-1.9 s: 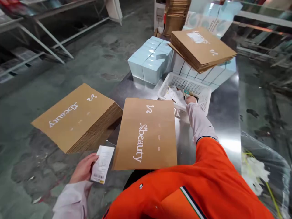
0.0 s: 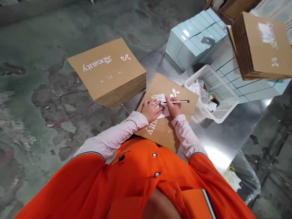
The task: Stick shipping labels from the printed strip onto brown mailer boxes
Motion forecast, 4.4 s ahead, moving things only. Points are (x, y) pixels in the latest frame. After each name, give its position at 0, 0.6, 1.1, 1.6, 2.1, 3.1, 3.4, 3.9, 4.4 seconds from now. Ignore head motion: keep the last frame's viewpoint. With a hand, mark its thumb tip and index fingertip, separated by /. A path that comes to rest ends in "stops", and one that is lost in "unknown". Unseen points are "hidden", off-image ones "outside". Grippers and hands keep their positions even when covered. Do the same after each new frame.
pen: (176, 102) (174, 102) (175, 101) (175, 101) (176, 103) (177, 101) (176, 101) (215, 94) hidden
left hand: (162, 112)/(163, 109) (163, 112)/(163, 110) (162, 111)/(163, 110) (162, 112)/(163, 110) (163, 112)/(163, 109) (162, 112)/(164, 109) (162, 111)/(164, 109) (162, 111)/(157, 100) unknown
right hand: (166, 97)/(169, 104) (166, 98)/(169, 105) (166, 98)/(170, 105) (167, 98)/(170, 105) (169, 98)/(171, 106) (170, 97)/(172, 104) (170, 97)/(172, 105) (213, 87)/(203, 95) (162, 114)/(170, 111)

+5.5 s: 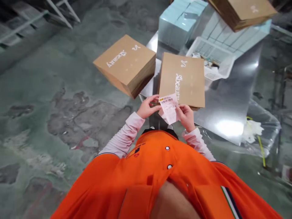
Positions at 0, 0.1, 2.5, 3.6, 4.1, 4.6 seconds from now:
strip of printed shipping labels: (169, 108) (171, 108) hidden (162, 96) (200, 80) (199, 89)
flat brown mailer box: (182, 79) (182, 79) (182, 79) (189, 80) (239, 109) (249, 107)
right hand: (176, 107)/(176, 108) (178, 108)/(178, 109) (179, 91)/(178, 80) (200, 92)/(201, 89) (233, 99)/(230, 96) (210, 94)/(202, 96)

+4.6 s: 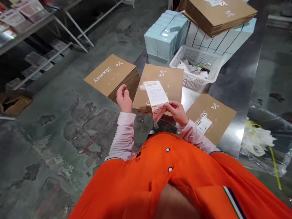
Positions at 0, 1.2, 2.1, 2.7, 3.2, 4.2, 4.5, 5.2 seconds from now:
strip of printed shipping labels: (156, 99) (154, 125) (154, 94) (169, 116) (158, 120) (145, 118) (142, 108) (165, 115)
flat brown mailer box: (162, 88) (162, 88) (180, 82) (208, 117) (208, 117) (208, 117) (208, 117) hidden
flat brown mailer box: hidden hidden hidden (160, 89) (160, 89) (160, 89) (161, 90) (215, 112)
left hand: (128, 87)/(130, 84) (154, 130)/(153, 127) (151, 89)/(153, 90) (170, 112)/(170, 109) (158, 109)/(154, 115) (146, 120)/(148, 121) (141, 95)/(142, 96) unknown
right hand: (165, 104)/(164, 106) (157, 89)/(162, 81) (196, 110)/(199, 107) (168, 112)/(168, 107) (159, 109)/(160, 107) (152, 110)/(151, 99) (164, 112)/(162, 107) (206, 127)/(216, 122)

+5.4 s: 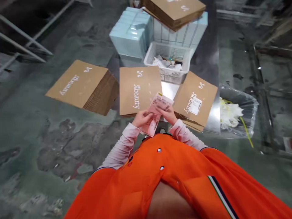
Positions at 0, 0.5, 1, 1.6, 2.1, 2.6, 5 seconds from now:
strip of printed shipping labels: (156, 113) (145, 121) (142, 126) (127, 103) (151, 104) (144, 122) (152, 101)
flat brown mailer box: (141, 89) (141, 89) (141, 89) (140, 88) (191, 102) (190, 104) hidden
left hand: (153, 112)/(152, 111) (143, 110)/(141, 116) (143, 129)/(142, 128) (120, 97)/(121, 98) (150, 102)/(150, 102) (147, 108)/(146, 109) (151, 105)/(150, 105)
right hand: (155, 111)/(155, 103) (143, 109)/(145, 108) (136, 96)/(137, 86) (157, 100)/(161, 97) (193, 111)/(197, 111) (147, 110)/(149, 107) unknown

